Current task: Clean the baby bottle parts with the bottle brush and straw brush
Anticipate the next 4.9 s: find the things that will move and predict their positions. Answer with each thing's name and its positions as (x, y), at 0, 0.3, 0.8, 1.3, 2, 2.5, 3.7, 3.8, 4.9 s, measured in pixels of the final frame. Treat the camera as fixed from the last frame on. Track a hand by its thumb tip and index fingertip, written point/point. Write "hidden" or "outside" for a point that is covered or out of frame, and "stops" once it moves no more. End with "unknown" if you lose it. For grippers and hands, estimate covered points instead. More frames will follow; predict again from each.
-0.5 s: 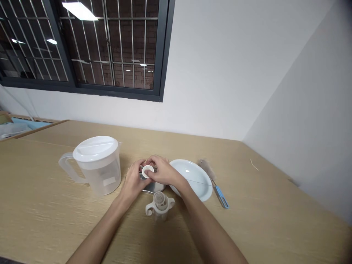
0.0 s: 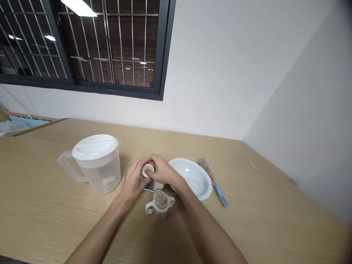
left hand: (148, 174)/(150, 162) (147, 175)/(151, 165) (148, 175)/(150, 165) (151, 174)/(147, 163) (147, 173)/(147, 164) (146, 172)/(145, 163) (151, 173)/(146, 165) (152, 173)/(146, 165) (153, 173)/(143, 159)
right hand: (148, 170)/(148, 166) (148, 171)/(148, 166) (147, 171)/(147, 166) (150, 163)/(150, 160) (152, 171)/(150, 166) (151, 171)/(151, 165) (147, 165)/(152, 166) (148, 164)/(152, 166) (151, 156)/(151, 160)

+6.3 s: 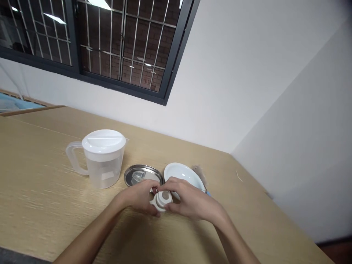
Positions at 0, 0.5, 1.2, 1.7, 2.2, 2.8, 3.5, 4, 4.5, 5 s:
right hand: (170, 206)/(159, 196) (174, 204)/(155, 198) (161, 204)/(166, 201) (155, 190)/(170, 193) (168, 204)/(156, 202) (152, 188)/(170, 196) (155, 194)/(163, 199) (166, 209)/(156, 195) (162, 205)/(158, 197) (171, 203)/(159, 207)

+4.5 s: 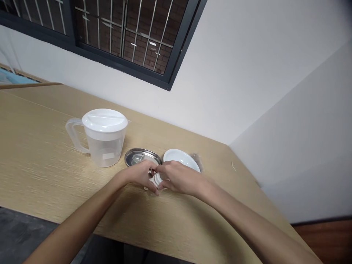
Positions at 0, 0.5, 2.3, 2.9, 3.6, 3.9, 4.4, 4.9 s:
left hand: (157, 195)/(159, 180) (160, 195)/(166, 177) unknown
right hand: (162, 184)/(157, 177) (170, 183)/(158, 185) (170, 184)/(160, 186) (156, 172)/(163, 177) (158, 181)/(162, 182) (153, 179)/(162, 182) (163, 183)/(165, 176) (163, 187)/(164, 180)

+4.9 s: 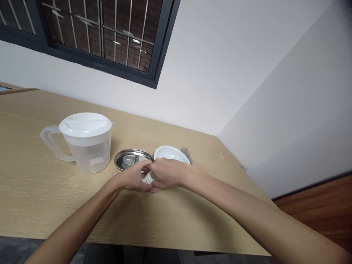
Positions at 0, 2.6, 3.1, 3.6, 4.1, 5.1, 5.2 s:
white screw ring with clear nipple: (151, 177) (149, 180) (151, 178) (152, 177) (154, 176) (157, 174) (158, 173)
clear baby bottle with white handles: (147, 183) (147, 185) (148, 183) (148, 185) (151, 183) (155, 181) (155, 180)
left hand: (153, 191)/(156, 170) (151, 192)/(152, 176) (149, 195)/(153, 176) (149, 193)/(150, 178) unknown
right hand: (153, 185)/(154, 178) (150, 187)/(152, 179) (151, 191)/(148, 174) (152, 184)/(153, 176) (159, 166)/(162, 173) (166, 183)/(164, 178) (167, 183)/(165, 178)

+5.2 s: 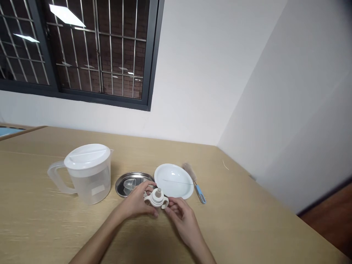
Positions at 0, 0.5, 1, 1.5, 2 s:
clear plastic bottle cap: (130, 185) (130, 186) (130, 185) (139, 179) (154, 190)
left hand: (155, 218)/(156, 186) (130, 186)/(135, 173) (134, 187)/(135, 178) (145, 186)/(146, 173) (155, 202)/(162, 189)
right hand: (167, 206)/(166, 200) (199, 218)/(197, 215) (202, 219)/(199, 219) (202, 219)/(197, 220) (202, 220)/(196, 221)

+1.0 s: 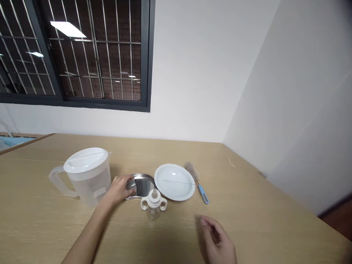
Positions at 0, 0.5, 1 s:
clear plastic bottle cap: (131, 186) (137, 180) (152, 192)
left hand: (133, 189)/(135, 180) (142, 188)/(143, 174) (151, 203)/(159, 190)

